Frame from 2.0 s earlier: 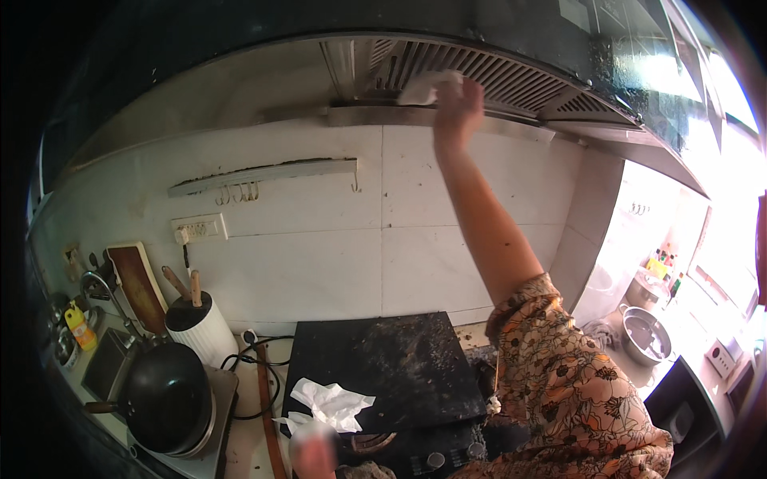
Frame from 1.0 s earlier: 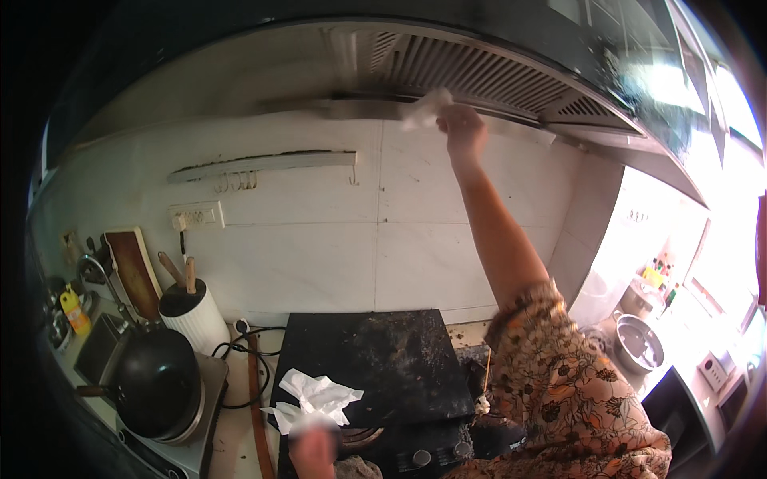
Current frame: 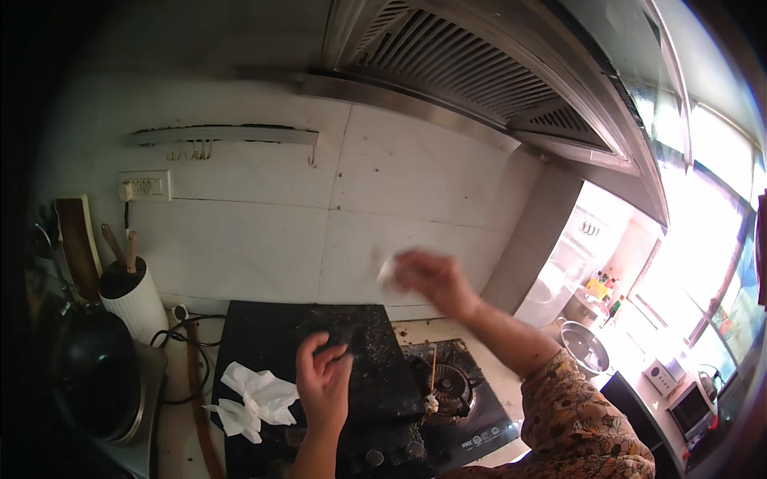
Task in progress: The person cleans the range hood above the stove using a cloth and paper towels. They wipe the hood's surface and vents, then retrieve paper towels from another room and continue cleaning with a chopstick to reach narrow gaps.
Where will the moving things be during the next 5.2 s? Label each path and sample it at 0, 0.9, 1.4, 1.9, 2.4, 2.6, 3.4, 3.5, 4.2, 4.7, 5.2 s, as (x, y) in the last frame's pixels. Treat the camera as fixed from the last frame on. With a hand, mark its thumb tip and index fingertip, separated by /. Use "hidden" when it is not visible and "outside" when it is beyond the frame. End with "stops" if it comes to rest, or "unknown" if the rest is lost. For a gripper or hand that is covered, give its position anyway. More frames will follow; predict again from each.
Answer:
small stained white paper towel: (387, 272) (508, 54) (375, 298) (374, 380) stops
grey-brown cleaning cloth: (310, 474) (310, 474) (310, 474) (310, 474) (321, 462) (375, 428) (384, 411) (383, 417) (338, 444) (386, 441) (383, 450)
wooden chopstick: (433, 372) (433, 372) (433, 372) (433, 372) (433, 372) (433, 372) (433, 372) (433, 372) (433, 372) (433, 372) (450, 356)
greasy paper towel wad: (431, 404) (431, 404) (431, 404) (431, 404) (431, 404) (431, 404) (431, 404) (431, 404) (431, 404) (431, 404) (445, 393)
left hand: (347, 361)/(328, 342) (348, 458)/(348, 451) (344, 462)/(342, 454) (292, 475)/(283, 464) (305, 449)/(298, 449) (368, 417)/(357, 416) (379, 415)/(385, 406) (363, 417)/(377, 407) (325, 441)/(335, 417) (361, 427)/(379, 419) (370, 434)/(377, 426)
right hand: (405, 272)/(399, 259) (509, 64)/(514, 62) (388, 290)/(387, 291) (385, 381)/(380, 372) (404, 441)/(398, 414) (380, 452)/(374, 406) (381, 447)/(371, 430) (377, 458)/(367, 438) (426, 377)/(439, 378) (443, 364)/(449, 369) (443, 356)/(443, 357)

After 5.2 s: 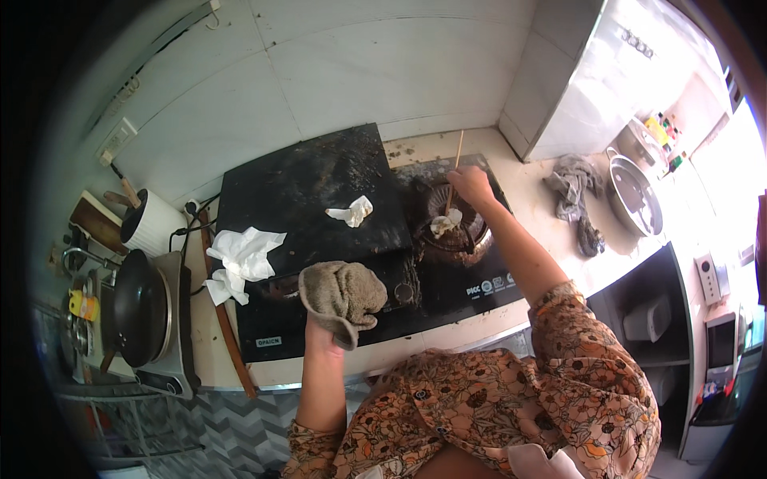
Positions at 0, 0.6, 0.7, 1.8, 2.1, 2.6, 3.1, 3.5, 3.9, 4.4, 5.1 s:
grey-brown cleaning cloth: (342, 299) (349, 237) (309, 233) outside outside hidden outside outside (303, 7) (290, 49) outside
wooden chopstick: (454, 176) (464, 116) (482, 157) outside outside hidden outside outside outside (336, 62) outside
greasy paper towel wad: (446, 223) (379, 232) (360, 235) stops
left hand: (329, 279)/(343, 268) (327, 214)/(325, 212) (284, 213)/(296, 203) (314, 240)/(295, 210) (296, 245)/(280, 221) (288, 217)/(273, 190) (282, 187)/(271, 160) (317, 31)/(307, 27) outside outside (236, 30)/(244, 29)
right hand: (447, 176)/(451, 177) (452, 119)/(441, 118) (450, 143)/(435, 144) unknown

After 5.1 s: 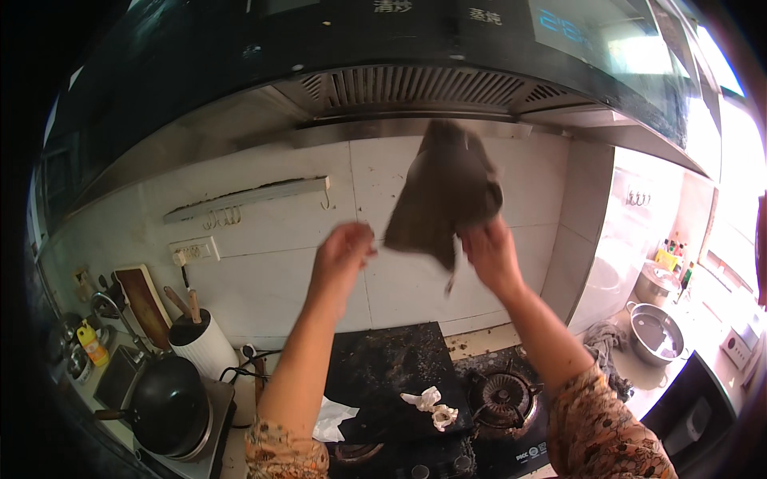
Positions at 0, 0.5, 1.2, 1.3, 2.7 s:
grey-brown cleaning cloth: (441, 192) (405, 111) (397, 146) (391, 149) (411, 138)
wooden chopstick: (470, 239) (433, 173) (438, 181) stops
left hand: (368, 237)/(368, 234) (341, 387)/(344, 385) (327, 420)/(331, 420) (327, 421)/(330, 421) (330, 431)/(335, 431)
right hand: (464, 219)/(460, 223) (424, 128)/(427, 111) (411, 126)/(411, 131) (415, 126)/(413, 131) (420, 107)/(419, 107)

